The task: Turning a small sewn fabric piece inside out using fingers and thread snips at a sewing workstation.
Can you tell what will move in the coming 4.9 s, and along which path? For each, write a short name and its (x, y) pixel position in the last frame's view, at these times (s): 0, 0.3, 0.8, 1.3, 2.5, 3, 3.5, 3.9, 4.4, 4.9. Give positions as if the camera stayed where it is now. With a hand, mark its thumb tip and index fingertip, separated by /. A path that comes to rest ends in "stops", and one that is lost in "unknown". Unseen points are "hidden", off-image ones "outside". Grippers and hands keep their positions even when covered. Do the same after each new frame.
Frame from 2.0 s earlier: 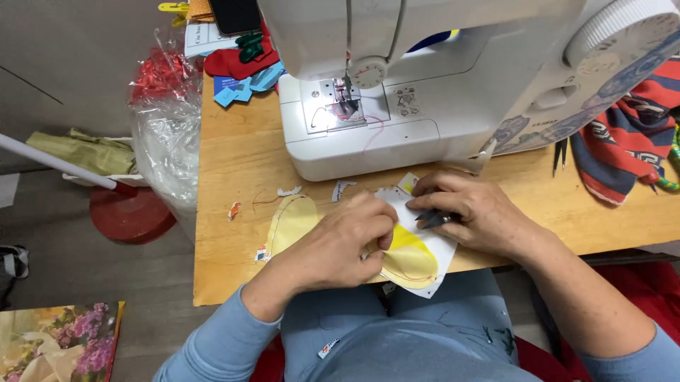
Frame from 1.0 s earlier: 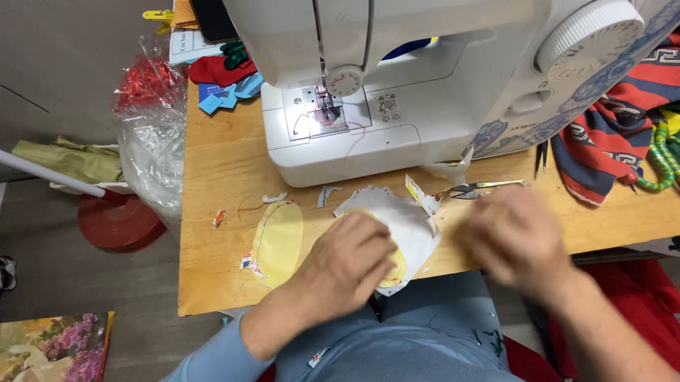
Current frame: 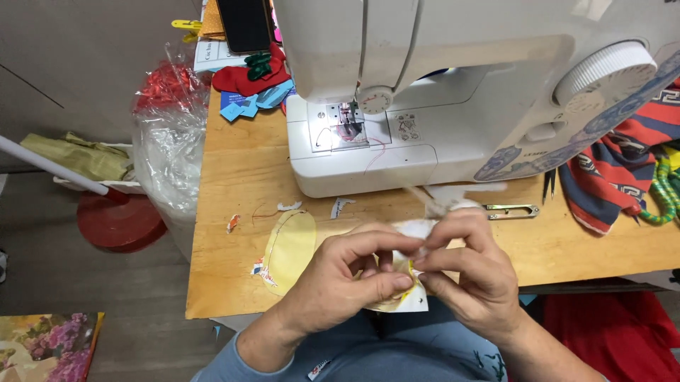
yellow oval sewn fabric piece: (402, 278) (403, 276) (405, 279) (401, 275) (405, 267) (467, 219) (381, 216) (381, 225) (392, 234) (387, 245)
torn white paper backing sheet: (412, 255) (415, 242) (415, 283) (418, 273) (427, 256) (448, 261) (422, 256) (424, 254) (405, 279) (421, 291)
left hand: (411, 282)/(419, 247) (407, 265)/(402, 263) (406, 266)/(404, 268) (402, 258)/(399, 256) (396, 251)/(393, 248) (425, 309)/(413, 250) (404, 273)/(406, 237) (428, 251)/(414, 224) (397, 229)/(400, 230) (384, 225)/(386, 230)
right hand: (420, 272)/(418, 268) (428, 259)/(431, 257) (434, 272)/(429, 272) (424, 272)/(422, 263) (432, 289)/(423, 286) (471, 207)/(481, 200) (408, 325)/(422, 232) (442, 253)/(424, 230) (436, 259)/(424, 249) (431, 240)/(429, 241)

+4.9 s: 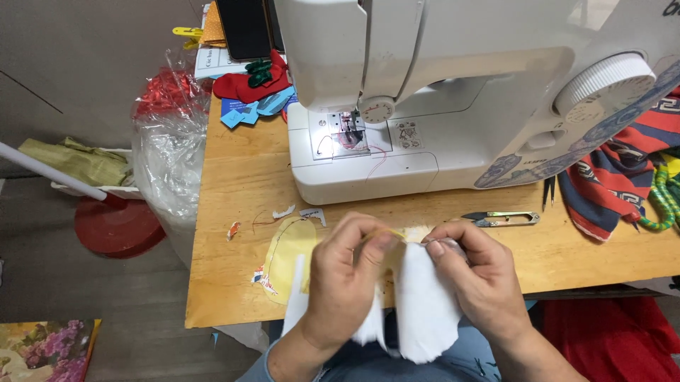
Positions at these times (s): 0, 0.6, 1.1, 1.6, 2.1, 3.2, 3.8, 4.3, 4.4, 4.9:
yellow oval sewn fabric piece: (389, 253) (395, 246) (391, 269) (389, 265) (389, 264) hidden (380, 252) (385, 250) (381, 249) (409, 237)
torn white paper backing sheet: (423, 299) (414, 297) (432, 313) (423, 313) (413, 311) (412, 306) (419, 310) (414, 295) (425, 295) (437, 298)
left hand: (387, 234)/(388, 238) (404, 241)/(406, 239) (389, 234)/(396, 238) (387, 234)/(391, 240) (400, 237)/(405, 246) (405, 245)/(405, 242) (367, 221)/(372, 230) (372, 229)/(377, 232) (364, 224)/(371, 232) (416, 257)/(411, 231)
right hand: (433, 247)/(431, 248) (414, 243)/(415, 237) (422, 242)/(421, 246) (411, 247)/(415, 233) (411, 252)/(418, 252) (423, 246)/(433, 232) (426, 257)/(428, 251) (412, 252)/(411, 247) (420, 252)/(420, 249) (419, 246)/(431, 224)

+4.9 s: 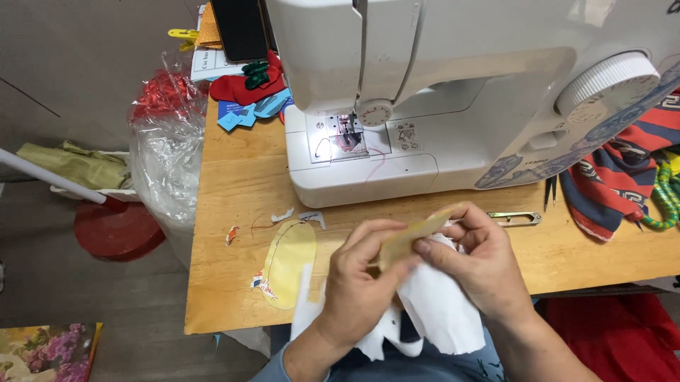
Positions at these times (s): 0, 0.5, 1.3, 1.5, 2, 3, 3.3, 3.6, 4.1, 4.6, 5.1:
yellow oval sewn fabric piece: (409, 240) (420, 241) (360, 207) (371, 208) (375, 217) (387, 265) (389, 262) (363, 241) (377, 250) (366, 248) (348, 241)
torn white paper backing sheet: (438, 302) (456, 316) (491, 285) (412, 309) (426, 264) (559, 212) stops
thin torn paper strip: hidden hidden hidden hidden hidden hidden (412, 242) (398, 273) (393, 299) stops
small white paper scrap: hidden hidden hidden hidden hidden hidden hidden hidden (407, 251) (390, 258) (397, 271)
left hand: (416, 260)/(411, 234) (405, 245)/(406, 252) (363, 223)/(367, 219) (381, 226)/(379, 216) (378, 237)/(384, 222) (390, 235)/(405, 241) (398, 230)/(393, 250) (365, 209)/(366, 228) (389, 232)/(386, 239) (380, 223)/(377, 238) (351, 208)/(348, 207)
right hand: (419, 249)/(431, 226) (414, 277)/(408, 246) (458, 238)/(454, 239) (390, 306)/(424, 248) (429, 224)/(440, 227) (424, 258)/(415, 252) (419, 245)/(413, 240) (416, 271)/(414, 265) (406, 250)/(410, 241) (393, 259)/(404, 263) (380, 287)/(395, 250)

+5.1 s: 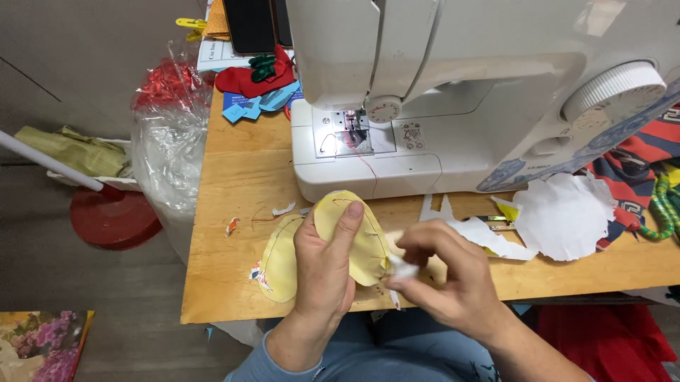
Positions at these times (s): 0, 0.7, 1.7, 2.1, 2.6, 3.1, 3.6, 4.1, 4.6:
yellow oval sewn fabric piece: (353, 238) (317, 222) (377, 233) (381, 246) (377, 239) (374, 238) (369, 246) (375, 247) (374, 243)
small white paper scrap: (402, 270) (404, 307) hidden hidden hidden hidden hidden hidden hidden
left hand: (357, 205)/(354, 204) (313, 191)/(312, 188) (373, 260)/(380, 244) (389, 261)/(383, 269) (386, 261)/(378, 246) (383, 255)/(377, 247) (355, 235)/(353, 235) (338, 232)/(336, 227) (353, 249)/(356, 230)
right hand: (384, 285)/(400, 248) (416, 284)/(404, 293) (396, 255)/(386, 236) (391, 264)/(384, 249) (394, 253)/(385, 231) (387, 250)/(393, 231) (399, 238)/(405, 229) (400, 238)/(397, 215) (404, 233)/(399, 228)

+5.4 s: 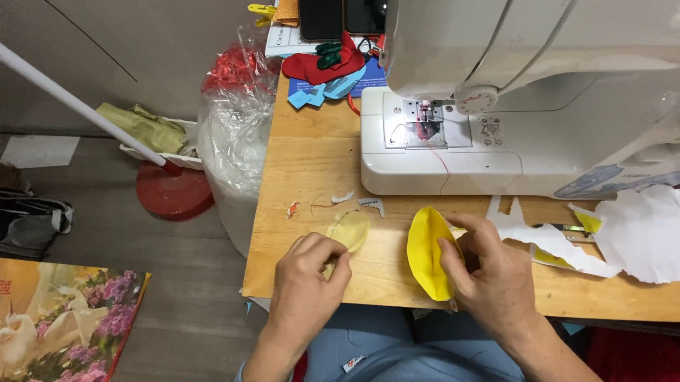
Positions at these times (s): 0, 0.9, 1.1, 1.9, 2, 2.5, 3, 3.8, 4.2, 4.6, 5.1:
yellow oval sewn fabric piece: (432, 253) (413, 260) (398, 257) (397, 261) (397, 260) (391, 244) (403, 237) (407, 273) (399, 210) (423, 259) (402, 226)
yellow oval sewn fabric piece: (346, 236) (350, 240) (346, 238) (373, 230) (373, 230) (363, 232) (379, 225) (401, 230) (395, 261) (405, 237) (425, 257)
left hand: (345, 256)/(346, 260) (341, 262)/(341, 266) (333, 262)/(341, 266) (373, 258)/(376, 261) (373, 257)/(377, 262) (375, 250)/(372, 255) (383, 255)/(387, 251) (387, 249)/(393, 246) (375, 240)/(379, 238) (391, 264)/(389, 260) (419, 288)/(420, 268)
right hand: (447, 243)/(450, 220) (427, 249)/(421, 242) (416, 255)/(413, 254) (389, 251)/(392, 259) (391, 249)/(392, 257) (389, 252)/(381, 249) (404, 259)/(391, 242) (404, 255)/(401, 259) (414, 254)/(416, 253) (428, 241)/(425, 241) (418, 254)/(421, 249)

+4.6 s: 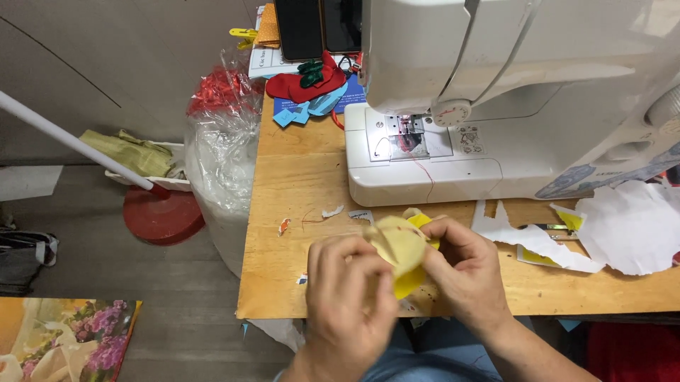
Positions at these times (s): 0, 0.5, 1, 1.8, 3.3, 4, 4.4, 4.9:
yellow oval sewn fabric piece: (416, 265) (394, 234) (387, 244) (416, 259) (434, 215) (420, 257) (427, 256) (423, 262)
yellow oval sewn fabric piece: (397, 244) (418, 262) (443, 286) (440, 311) (424, 270) (430, 309) (432, 319) (441, 325)
left hand: (386, 272)/(383, 269) (415, 294)/(413, 274) (396, 302)/(404, 271) (421, 296)/(396, 295) (401, 259)/(389, 271) (424, 289)/(416, 286) (421, 287)/(437, 281) (430, 301)/(424, 285)
right hand: (420, 247)/(417, 247) (411, 261)/(413, 256) (427, 282)/(416, 250) (432, 290)/(431, 282) (452, 245)/(454, 262) (448, 291)/(442, 283) (442, 299)/(439, 289) (441, 308)/(441, 291)

